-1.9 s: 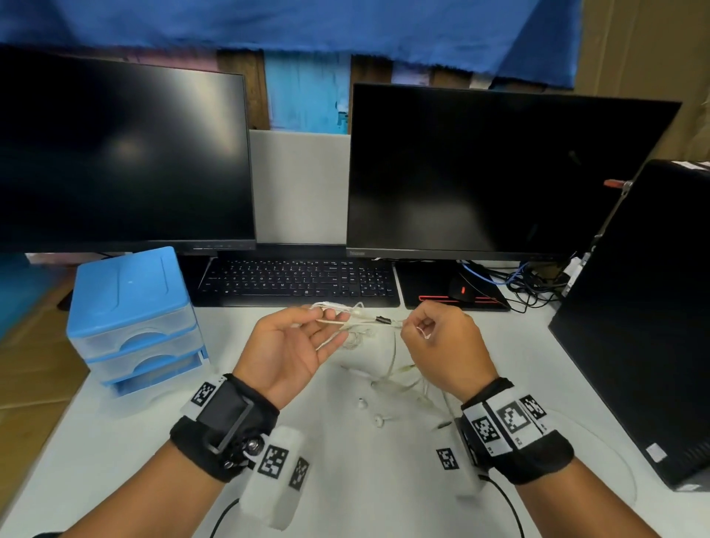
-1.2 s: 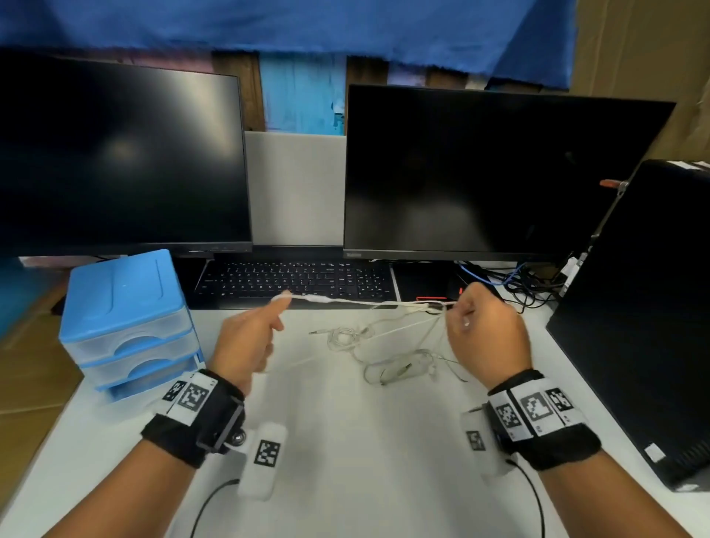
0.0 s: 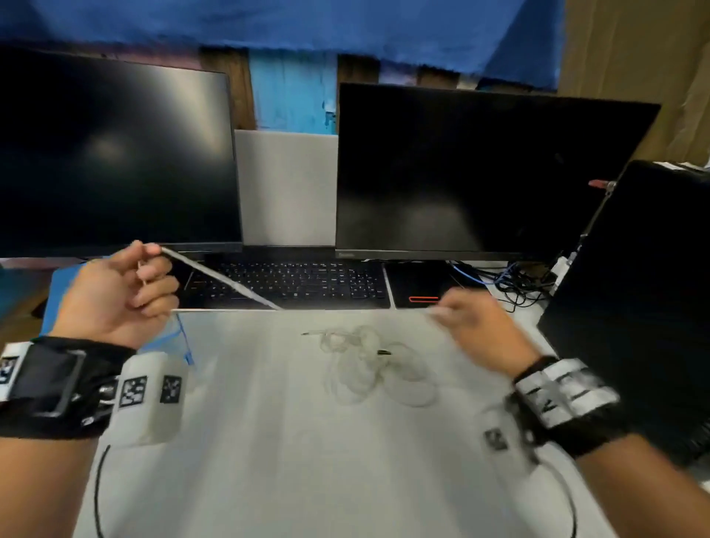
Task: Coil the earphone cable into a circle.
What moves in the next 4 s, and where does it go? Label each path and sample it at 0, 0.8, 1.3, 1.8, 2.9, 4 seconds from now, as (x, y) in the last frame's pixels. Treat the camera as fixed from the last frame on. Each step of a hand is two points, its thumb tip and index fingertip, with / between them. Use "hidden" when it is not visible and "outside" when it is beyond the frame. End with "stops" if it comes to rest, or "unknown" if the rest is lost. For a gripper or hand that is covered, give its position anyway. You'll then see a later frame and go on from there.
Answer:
white earphones: (261, 300) (325, 360) (294, 370) (302, 444) (296, 305) (340, 263)
off-white earphones with black clip: (390, 372) (390, 372) (390, 372) (417, 392) (404, 412) (404, 412)
left hand: (159, 238)/(158, 252) (212, 286)/(231, 296) (257, 306)/(243, 341) (255, 305)/(251, 330) (268, 267)/(262, 303) (212, 250)/(206, 285)
right hand: (425, 309)/(443, 326) (484, 278)/(503, 272) (381, 337)/(386, 352) (398, 290)/(400, 298) (358, 355)/(364, 329) (483, 227)/(482, 237)

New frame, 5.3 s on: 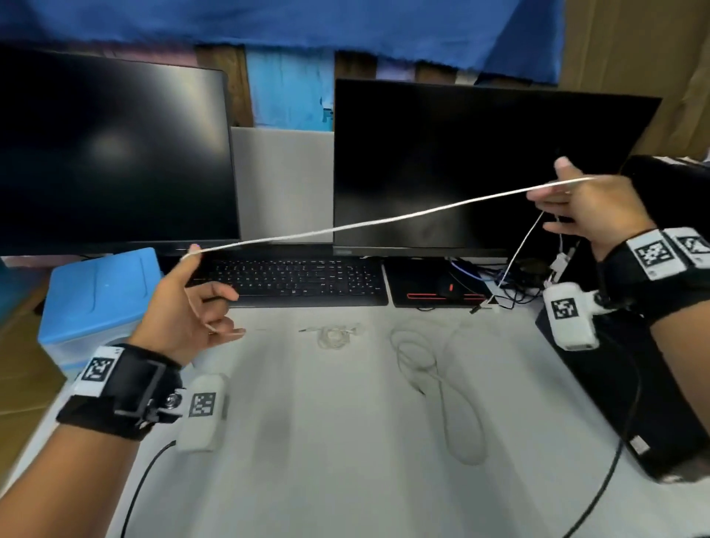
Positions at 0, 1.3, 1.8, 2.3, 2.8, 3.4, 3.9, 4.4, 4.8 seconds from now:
white earphones: (377, 222) (355, 321) (381, 298) (346, 332) (356, 345) (352, 337) (315, 351) (296, 310) (357, 342)
left hand: (200, 244)/(232, 294) (353, 328)/(345, 338) (292, 309)/(286, 339) (340, 324)/(344, 353) (330, 310)/(339, 331) (345, 329)/(367, 357) (317, 309)/(331, 335) (280, 272)/(308, 279) (347, 330)/(376, 349)
right hand: (557, 158)/(532, 194) (339, 306)/(345, 308) (479, 281)/(466, 286) (347, 337)/(344, 312) (362, 347)/(355, 358) (377, 323)/(367, 327) (336, 366)/(318, 384) (303, 408)/(290, 415) (380, 315)/(369, 322)

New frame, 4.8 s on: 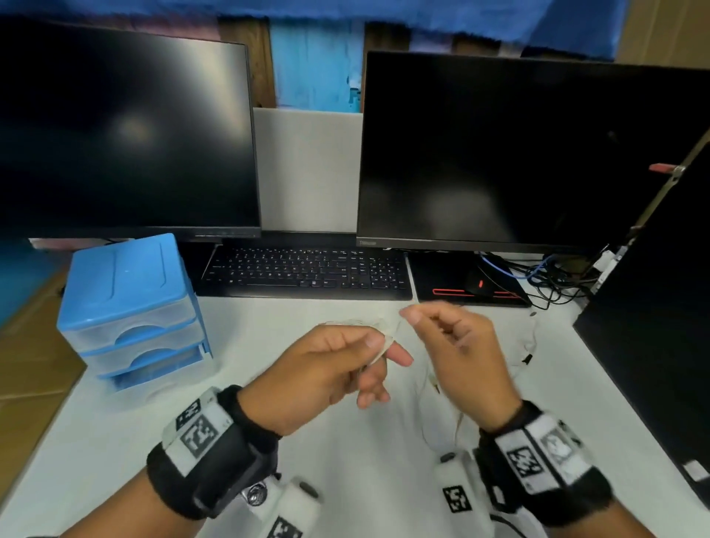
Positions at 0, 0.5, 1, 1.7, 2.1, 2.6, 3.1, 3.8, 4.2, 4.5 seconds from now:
white earphones: (385, 344) (346, 352) (310, 312) (312, 302) (326, 310) (325, 323) (330, 334) (334, 329) (353, 350) (359, 347)
left hand: (375, 332)/(408, 355) (347, 340)/(367, 354) (295, 283)/(321, 276) (281, 264)/(318, 256) (313, 270)/(339, 273) (314, 294)/(335, 291) (326, 307)/(348, 323) (318, 297)/(342, 293) (356, 321)/(374, 320) (356, 320)/(375, 318)
right hand: (410, 315)/(398, 322) (371, 349)/(361, 362) (324, 416)/(323, 435) (340, 386)/(316, 379) (362, 388)/(349, 393) (359, 425)/(384, 444) (347, 420)/(356, 437) (351, 382)/(350, 380) (346, 377)/(338, 343) (350, 372)/(343, 345)

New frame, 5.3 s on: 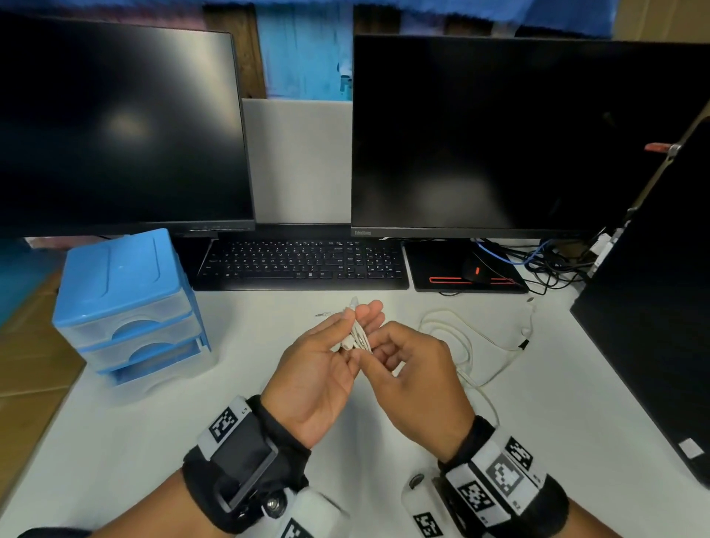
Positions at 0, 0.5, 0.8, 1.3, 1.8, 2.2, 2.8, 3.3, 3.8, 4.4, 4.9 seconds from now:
white earphones: (356, 337) (370, 343) (372, 349) (364, 349) (373, 346) (370, 355) (381, 345) (377, 339) (339, 333) (339, 355) (342, 356)
left hand: (352, 313)/(373, 308) (360, 326)/(384, 325) (361, 326)/(383, 320) (359, 327)/(379, 324) (362, 331)/(377, 326) (361, 329)/(379, 321) (358, 324)/(397, 322) (357, 315)/(374, 314) (337, 303)/(339, 322) (324, 345)/(329, 366) (332, 334)/(306, 365)
right hand: (356, 353)/(359, 357) (364, 352)/(364, 352) (363, 351)/(372, 360) (352, 354)/(368, 367) (364, 355)/(364, 342) (352, 363)/(362, 356) (370, 350)/(376, 335) (362, 345)/(375, 343) (348, 338)/(331, 341) (357, 352)/(357, 351) (356, 344)/(366, 344)

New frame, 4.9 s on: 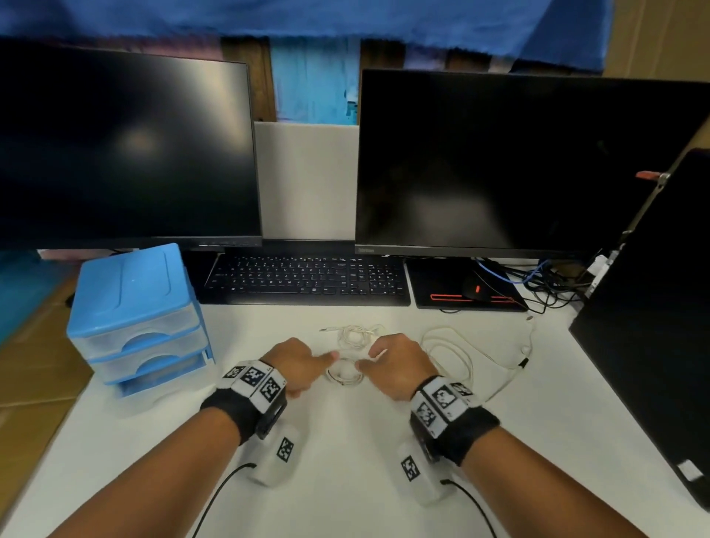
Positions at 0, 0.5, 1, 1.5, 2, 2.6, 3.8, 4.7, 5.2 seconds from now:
off-white earphones with black clip: (466, 364) (465, 388) (478, 419) (585, 256) (540, 157) (419, 325) (307, 365) (390, 357) (361, 323)
left hand: (335, 350)/(309, 380) (406, 342)/(400, 352) (431, 367)/(426, 368) (522, 128)/(531, 145) (360, 244)/(353, 277) (361, 317)/(374, 332) (323, 288)/(343, 279) (384, 341)/(412, 361) (352, 314)/(379, 337)
right hand: (359, 360)/(369, 360) (458, 349)/(458, 357) (471, 382)/(473, 381) (509, 187)/(508, 178) (548, 167)/(540, 162) (420, 332)/(413, 335) (327, 413)/(332, 439) (427, 309)/(418, 325) (375, 378)/(359, 398)

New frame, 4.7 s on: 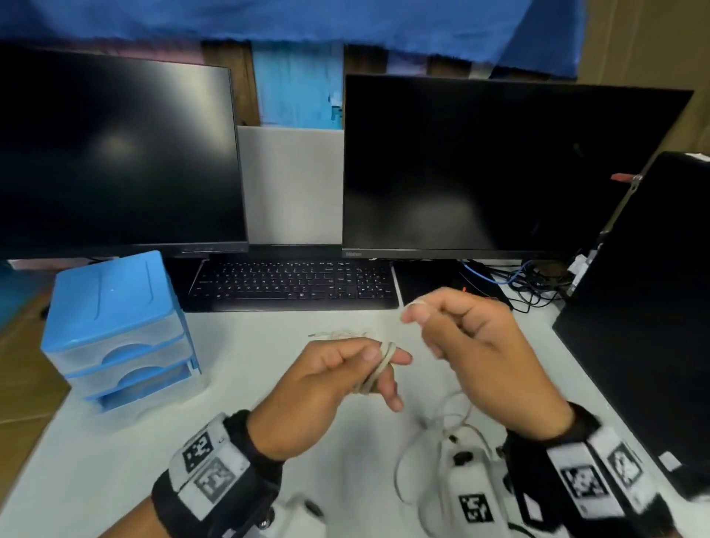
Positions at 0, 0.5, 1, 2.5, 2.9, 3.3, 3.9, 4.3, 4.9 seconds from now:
off-white earphones with black clip: (380, 364) (351, 334) (391, 299) (297, 256) (324, 269) (376, 355) (299, 283) (279, 283) (281, 268)
left hand: (373, 345)/(402, 364) (341, 319)/(369, 342) (337, 310)/(361, 346) (205, 223)/(226, 242) (254, 247)/(274, 266) (373, 324)/(390, 357) (266, 253)/(302, 254) (280, 275)/(306, 302) (235, 237)/(286, 236)
right hand: (416, 312)/(407, 328) (365, 383)/(350, 404) (523, 273)/(514, 268) (475, 317)/(452, 324) (552, 315)/(549, 271) (374, 371)/(367, 337) (444, 330)/(435, 333) (353, 433)/(346, 444) (356, 402)/(344, 392)

